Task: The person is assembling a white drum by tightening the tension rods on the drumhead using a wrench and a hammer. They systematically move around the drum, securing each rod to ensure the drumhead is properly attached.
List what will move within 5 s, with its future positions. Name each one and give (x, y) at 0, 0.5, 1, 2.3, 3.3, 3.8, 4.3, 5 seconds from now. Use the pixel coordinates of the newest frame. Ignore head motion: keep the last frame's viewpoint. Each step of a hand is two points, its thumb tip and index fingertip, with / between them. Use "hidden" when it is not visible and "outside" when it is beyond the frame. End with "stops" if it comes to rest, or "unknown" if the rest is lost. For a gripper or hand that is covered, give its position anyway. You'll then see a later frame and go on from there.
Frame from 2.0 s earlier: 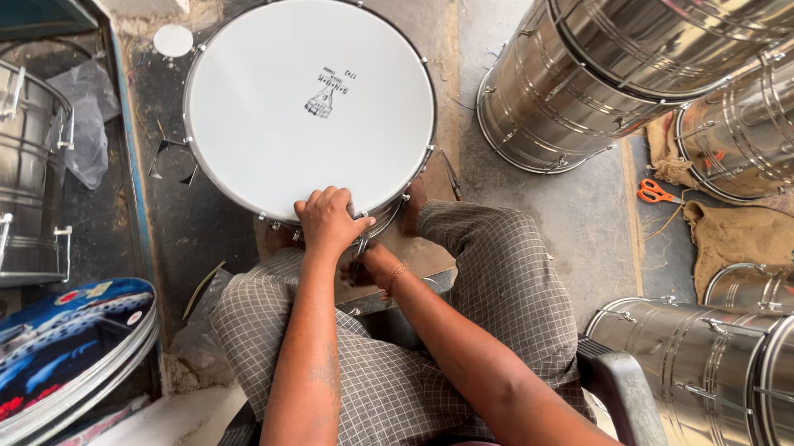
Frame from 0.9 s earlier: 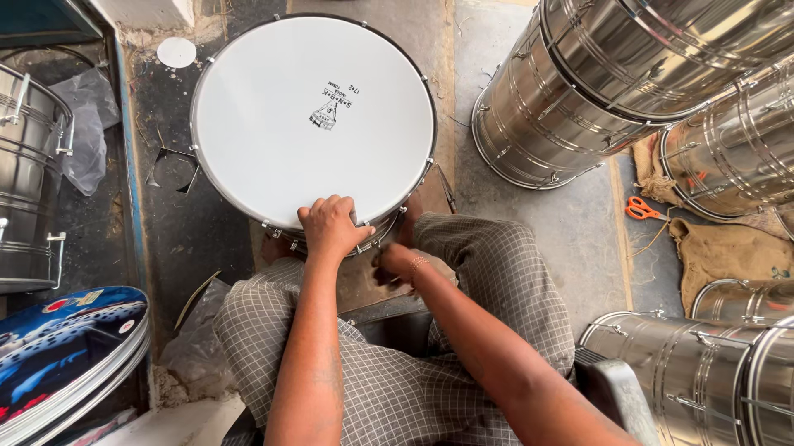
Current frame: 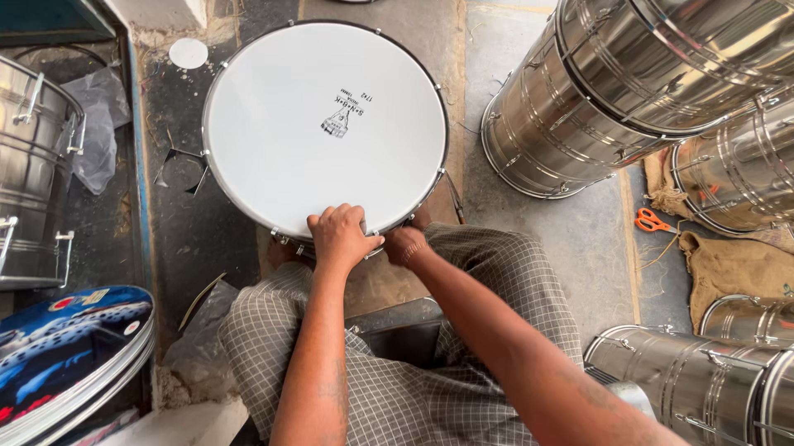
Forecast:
steel drum with white drumheads: (326, 136) (326, 138) (325, 135) (328, 136) (336, 163) (328, 156) (323, 151) (322, 146)
small metal wrench: hidden (374, 265) hidden hidden (476, 211) (376, 272) (375, 268) (375, 264)
left hand: (380, 240)/(359, 230) (383, 240)/(362, 230) (382, 239)/(360, 229) (371, 218)/(350, 204) (357, 250)/(357, 260) (385, 244)/(361, 235) stops
right hand: (395, 253)/(394, 252) (371, 274)/(367, 276) (355, 252)/(348, 252) (402, 264)/(403, 259) (447, 173)/(470, 169) (371, 278)/(368, 277) (343, 256)/(341, 251) (374, 280)/(372, 285)

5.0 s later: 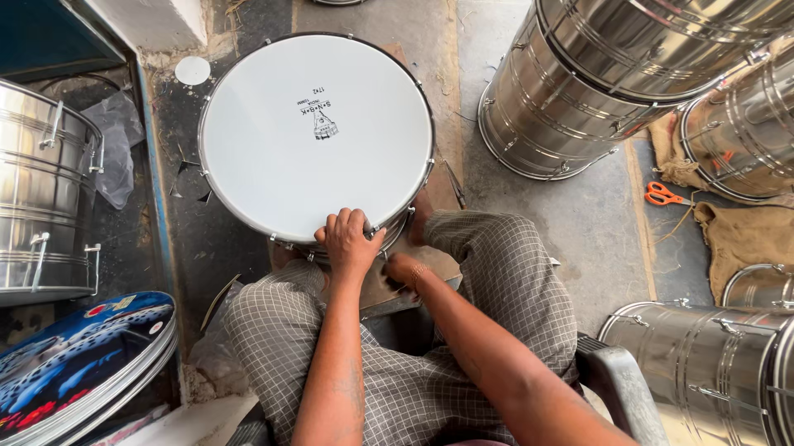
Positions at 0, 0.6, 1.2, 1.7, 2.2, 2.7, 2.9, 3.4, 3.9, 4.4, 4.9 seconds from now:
steel drum with white drumheads: (318, 146) (315, 141) (315, 140) (316, 141) (315, 140) (327, 149) (334, 153) (335, 157) (327, 154) stops
small metal wrench: (383, 256) hidden hidden hidden hidden hidden hidden (446, 163) (372, 265) hidden hidden
left hand: (382, 232)/(364, 227) (380, 233)/(361, 225) (381, 231)/(362, 226) (383, 232)/(363, 223) (384, 233)/(364, 228) (248, 202)/(241, 208) (262, 209)/(262, 213) (347, 244)/(338, 256) (381, 244)/(358, 235) stops
right hand: (384, 272)/(382, 277) (348, 249)/(345, 248) (390, 258)/(390, 258) (348, 254)/(349, 247) (395, 250)/(392, 246) (399, 201)/(410, 193) (409, 198)/(418, 191) (442, 171)/(442, 165) (372, 276)/(367, 277) (360, 251)/(352, 249) (392, 262)/(386, 254)

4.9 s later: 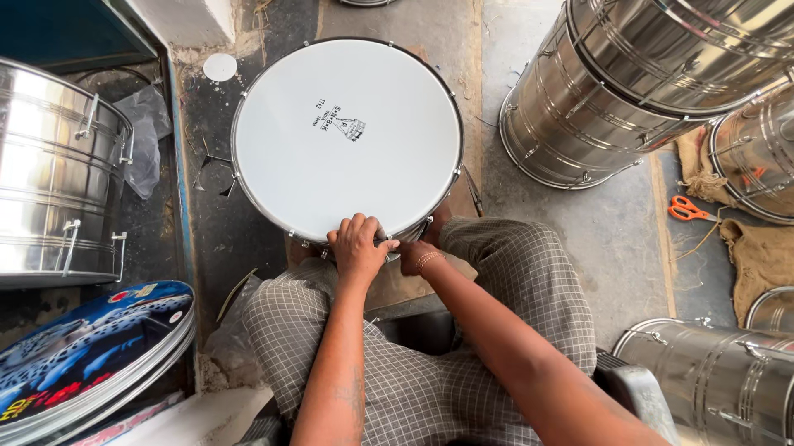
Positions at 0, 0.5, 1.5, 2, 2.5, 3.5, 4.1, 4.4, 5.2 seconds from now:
steel drum with white drumheads: (347, 149) (345, 144) (343, 142) (343, 141) (344, 140) (357, 141) (331, 135) (314, 132) (329, 149)
small metal wrench: hidden hidden hidden hidden hidden (469, 193) hidden hidden (352, 168)
left hand: (398, 244)/(376, 236) (397, 241)/(375, 233) (397, 239)/(375, 232) (396, 239)/(374, 231) (397, 240)/(375, 232) (417, 236)/(393, 185) (442, 257)/(422, 207) (465, 333)/(458, 276) (357, 87)/(342, 54)
right hand: (406, 259)/(400, 251) (375, 259)/(368, 259) (398, 266)/(398, 271) (371, 249)/(366, 247) (409, 254)/(408, 250) (457, 190)/(456, 188) (423, 156)/(437, 149) (385, 161)/(406, 152) (346, 189)/(356, 164)

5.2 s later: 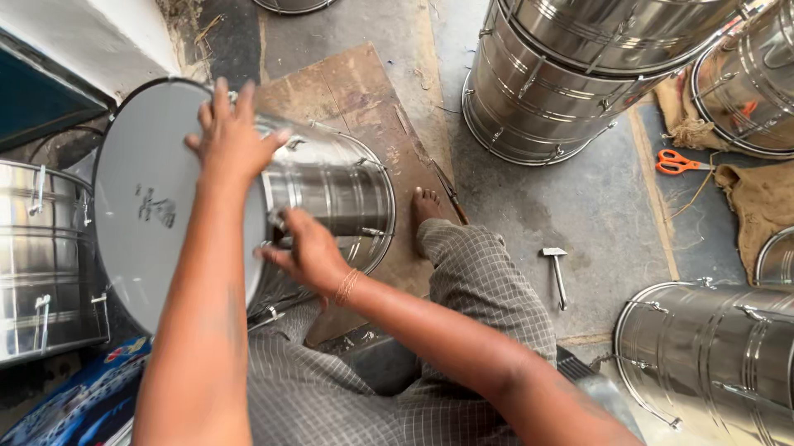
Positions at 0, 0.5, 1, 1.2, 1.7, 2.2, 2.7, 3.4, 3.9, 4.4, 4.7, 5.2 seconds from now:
steel drum with white drumheads: (248, 208) (244, 199) (226, 184) (243, 119) (312, 114) (281, 150) (283, 185) (294, 176) (293, 183) stops
small metal wrench: (277, 223) hidden hidden hidden (327, 3) (300, 146) (274, 282) (430, 195) (419, 200) (421, 199) (420, 196) (377, 254)
left hand: (268, 136)/(245, 105) (221, 102)/(224, 99) (60, 157)/(61, 154) (83, 170)/(71, 164) (224, 200)/(220, 204) (198, 213)/(210, 211) (206, 222)/(191, 219) (212, 232)/(203, 232) (234, 250)/(220, 260) (239, 249)/(219, 256) (238, 247)/(220, 256) (214, 234)/(201, 229)
right hand: (272, 247)/(282, 217) (393, 204)/(396, 213) (375, 123)/(383, 126) (355, 10)/(379, 17) (324, 8)/(341, 4) (267, 147)/(276, 148) (289, 273)/(283, 260) (408, 204)/(414, 202) (391, 210)/(409, 202) (393, 210)/(411, 201) (394, 210)/(405, 206) (358, 260)/(370, 266)

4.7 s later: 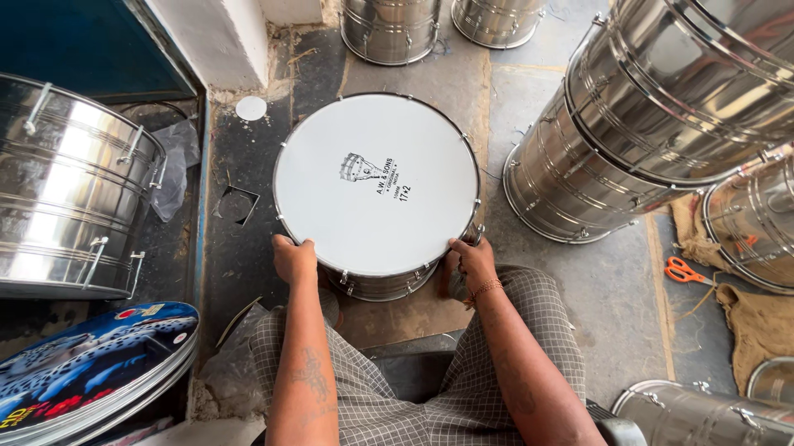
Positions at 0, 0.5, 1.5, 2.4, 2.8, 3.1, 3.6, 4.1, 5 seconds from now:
steel drum with white drumheads: (377, 196) (373, 198) (380, 185) (371, 181) (363, 185) (358, 185) (358, 179) (360, 184) (366, 182)
small metal wrench: (476, 234) (432, 274) (475, 233) (477, 228) (453, 253) (437, 271) (392, 288) (423, 264) hidden
left hand: (310, 241)/(292, 244) (293, 224)/(282, 218) (279, 162)/(275, 159) (296, 219)/(275, 226) (285, 206)/(269, 200) (386, 259)/(381, 247) (402, 263)/(393, 255) (395, 272)/(387, 264) (396, 273)/(388, 265)
right hand: (452, 241)/(460, 240) (415, 275)/(422, 284) (456, 236)/(465, 237) (473, 222)/(461, 229) (424, 258)/(418, 263) (427, 274)/(426, 273) (387, 299)/(384, 296) (399, 293)/(396, 289) (391, 289)/(390, 288)

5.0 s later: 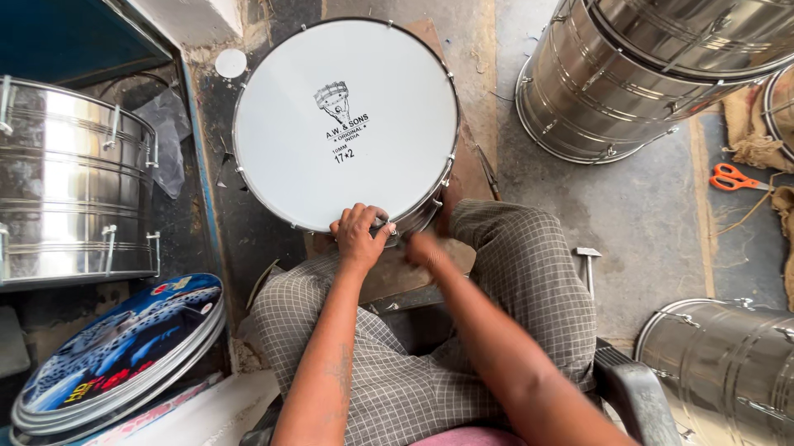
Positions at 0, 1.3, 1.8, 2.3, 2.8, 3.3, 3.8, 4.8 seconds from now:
small metal wrench: hidden (401, 249) (433, 201) (392, 244) (433, 206) (422, 219) (412, 233) (430, 208)
right hand: (399, 239)/(399, 237) (402, 255)/(399, 255) (413, 224)/(415, 224) (383, 252)/(382, 250) (420, 230)/(422, 230) (377, 248)/(376, 245) (416, 245)/(417, 247) (412, 239)/(415, 238)

